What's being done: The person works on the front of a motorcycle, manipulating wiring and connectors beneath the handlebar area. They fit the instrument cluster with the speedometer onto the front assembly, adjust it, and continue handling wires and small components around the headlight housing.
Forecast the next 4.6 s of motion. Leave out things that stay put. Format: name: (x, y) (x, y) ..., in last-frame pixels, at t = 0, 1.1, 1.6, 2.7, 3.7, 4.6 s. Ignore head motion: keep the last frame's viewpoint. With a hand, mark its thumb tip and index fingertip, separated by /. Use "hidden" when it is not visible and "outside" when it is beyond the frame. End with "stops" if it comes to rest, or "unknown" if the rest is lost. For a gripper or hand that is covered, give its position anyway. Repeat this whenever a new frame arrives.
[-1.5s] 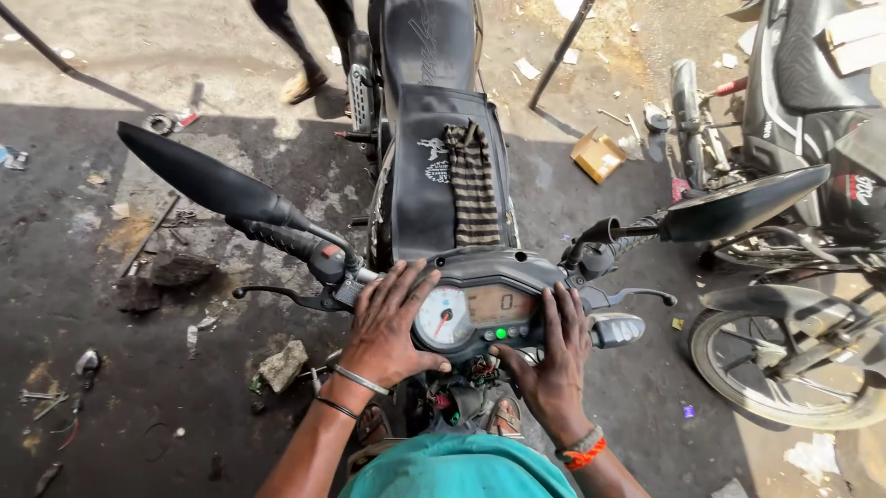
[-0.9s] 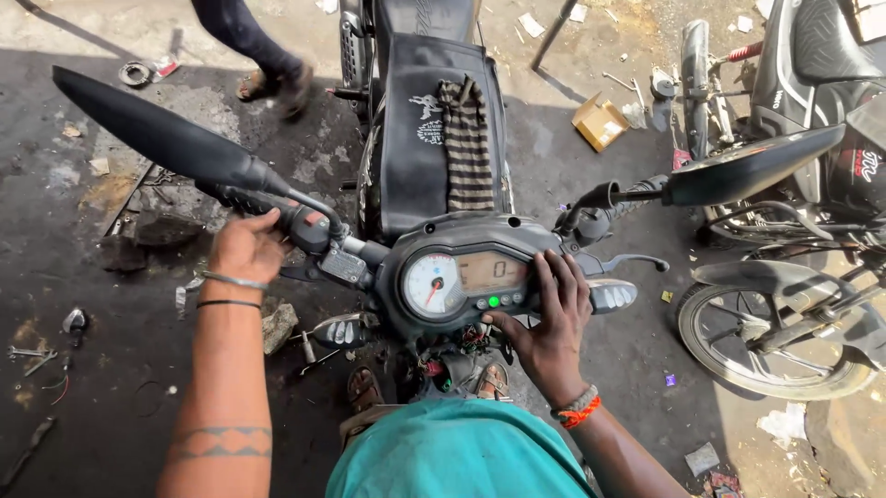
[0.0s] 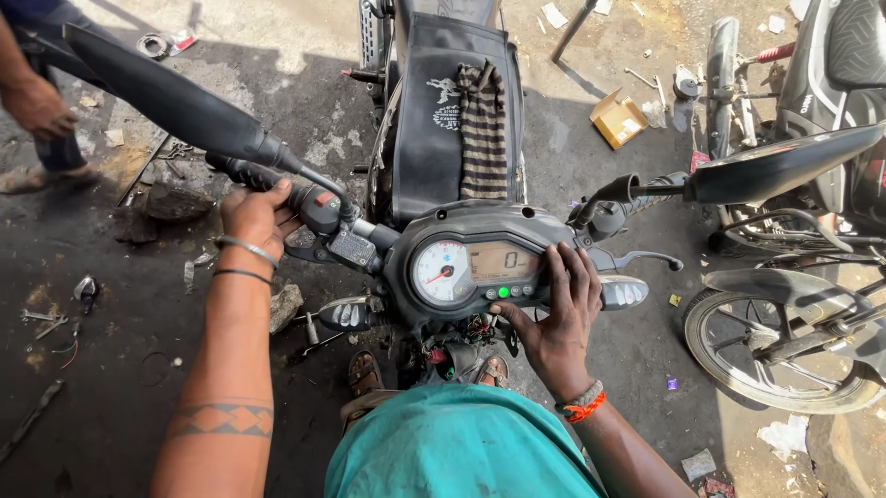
left hand: (284, 181)/(278, 172) (275, 188)/(220, 167) (279, 182)/(214, 168) (279, 191)/(240, 171) (467, 331)/(471, 320) (465, 332)/(459, 323)
right hand: (492, 309)/(551, 249) (494, 311)/(552, 252) (495, 311)/(553, 251) (496, 309)/(555, 249) (542, 326)/(573, 299) (483, 340)/(482, 326)

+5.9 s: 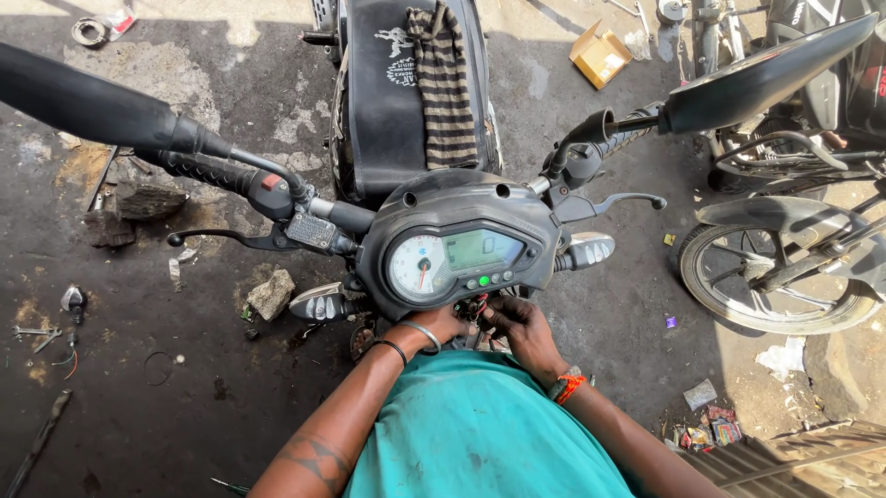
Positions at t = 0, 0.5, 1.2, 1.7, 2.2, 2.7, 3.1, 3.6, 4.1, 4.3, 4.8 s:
left hand: (473, 327)/(471, 301) (469, 300)/(466, 292) (468, 304)/(467, 299) (467, 312)/(459, 298) (447, 350)/(451, 324) (449, 356)/(458, 350) (444, 362)/(448, 356) (467, 328)/(472, 314) (457, 322)/(455, 318) (453, 323)/(456, 313) (461, 331)/(459, 319)

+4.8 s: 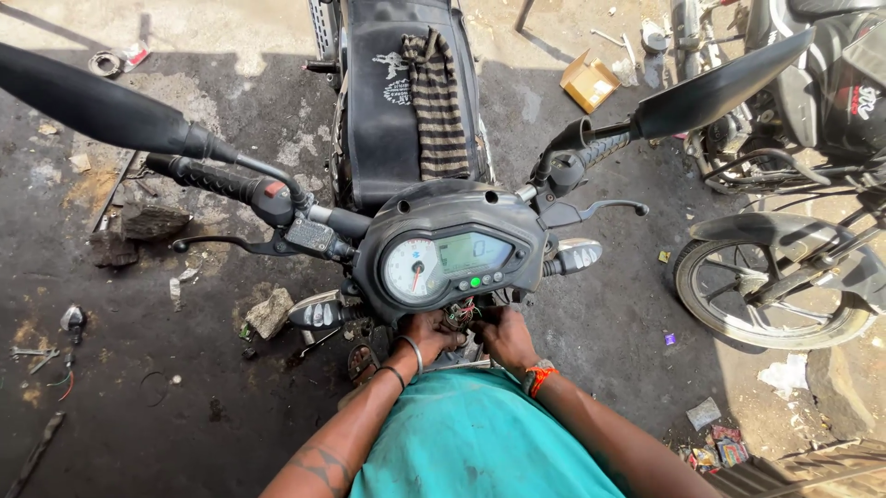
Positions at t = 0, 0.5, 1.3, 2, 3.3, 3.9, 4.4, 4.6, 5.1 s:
black instrument cluster with speedometer: (450, 255) (450, 255) (454, 255) (471, 281) (479, 275) (473, 279) stops
wiring bundle with connectors: (462, 318) (465, 321) (437, 331) hidden hidden hidden hidden hidden hidden
left hand: (462, 342)/(461, 330) (462, 343)/(463, 324) (403, 285)/(358, 244) (420, 309)/(393, 280) (433, 287)/(422, 258) (423, 290)/(412, 268) (424, 301)/(436, 283) (426, 298)/(437, 278) (413, 289)/(430, 290)
right hand: (479, 327)/(477, 325) (478, 327)/(473, 320) (519, 288)/(495, 276) (548, 311)/(504, 299) (555, 287)/(513, 274) (548, 276)/(518, 266) (551, 276)/(509, 265) stops

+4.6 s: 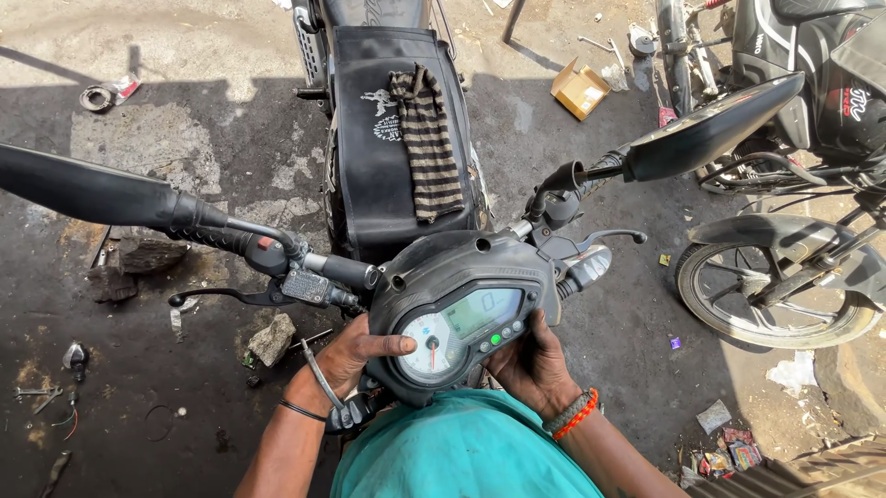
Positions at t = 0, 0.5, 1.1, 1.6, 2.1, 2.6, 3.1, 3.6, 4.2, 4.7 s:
left hand: (410, 346)/(423, 317) (398, 337)/(417, 327) (402, 359)/(418, 327) stops

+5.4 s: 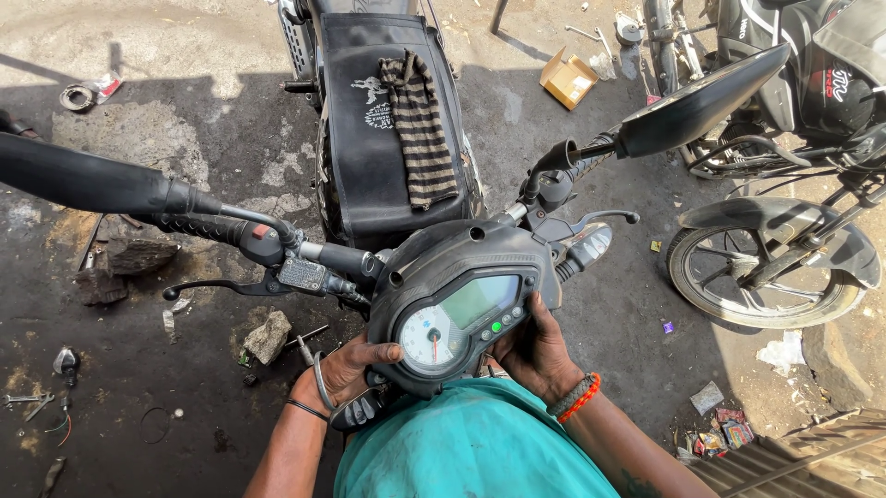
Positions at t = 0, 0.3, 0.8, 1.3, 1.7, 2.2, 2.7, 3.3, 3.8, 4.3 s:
black instrument cluster with speedometer: (461, 306) (461, 306) (460, 306) (461, 305) (461, 265) (448, 259) (440, 271) (431, 281) stops
wiring bundle with connectors: hidden hidden hidden hidden (436, 358) (436, 358) (436, 358) (436, 358) (451, 339) (462, 344)
flat metal blade tool: hidden hidden hidden hidden hidden (316, 347) (314, 397) (476, 386) (505, 378) (508, 390)
left hand: (393, 353)/(411, 318) (393, 353)/(413, 319) (393, 350)/(408, 323) (395, 353)/(411, 316) (400, 288)/(383, 272) (388, 334)/(365, 304) (338, 373)/(370, 355) (471, 414)/(464, 402) (431, 337)/(425, 326) (438, 324)/(441, 312)
right hand: (535, 293)/(498, 291) (535, 294)/(498, 290) (536, 294)/(497, 290) (537, 294)/(497, 290) (532, 261)/(489, 255) (512, 265)/(470, 274) (489, 298)/(456, 296) (462, 384)/(455, 374) (495, 345)/(492, 344) (489, 360)/(489, 364)

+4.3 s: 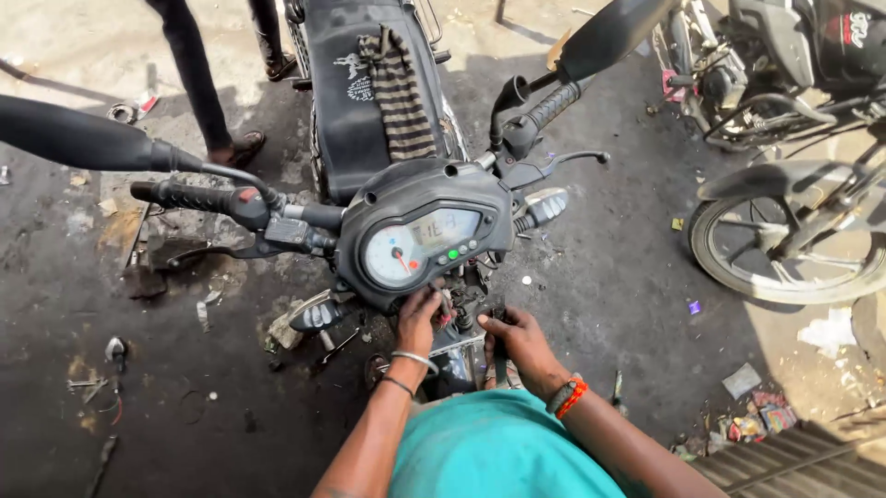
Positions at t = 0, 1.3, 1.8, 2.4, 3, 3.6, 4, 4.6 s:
wiring bundle with connectors: (454, 304) (425, 306) (414, 306) (413, 320) (398, 309) (400, 308) (405, 309) (417, 311)
flat metal blade tool: (500, 346) (454, 291) (449, 292) (447, 323) (437, 292) (442, 290) (444, 289) (458, 299)
left hand: (435, 292)/(439, 282) (415, 296)/(426, 296) (415, 294)/(425, 292) (406, 295)/(421, 291) (409, 296)/(427, 296) (411, 295)/(426, 294) (419, 296)/(433, 294) (425, 301)/(431, 298)
right hand: (480, 318)/(481, 322) (438, 323)/(445, 313) (438, 326)/(442, 312) (451, 344)/(454, 333) (427, 323)/(415, 293) (434, 327)/(415, 292) (435, 327)/(418, 290) (453, 320)/(456, 307)

